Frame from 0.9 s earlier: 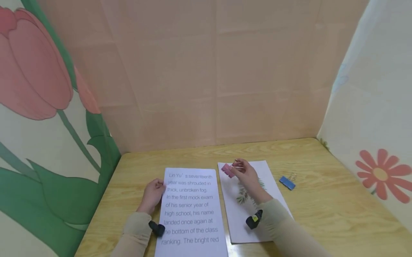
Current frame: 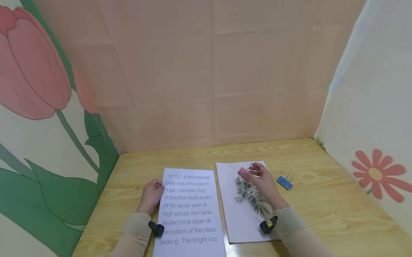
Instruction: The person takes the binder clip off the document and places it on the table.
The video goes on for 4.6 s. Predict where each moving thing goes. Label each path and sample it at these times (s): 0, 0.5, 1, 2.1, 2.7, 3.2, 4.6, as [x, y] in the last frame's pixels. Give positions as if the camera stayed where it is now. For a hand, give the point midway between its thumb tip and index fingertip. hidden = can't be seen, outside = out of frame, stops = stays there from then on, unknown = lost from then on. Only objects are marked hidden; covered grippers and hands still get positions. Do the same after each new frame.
pink binder clip: [244, 173] [252, 177] [263, 177] [275, 184] [278, 185] stops
right hand: [257, 168] [264, 171] [275, 172] [288, 177] [290, 176] stops

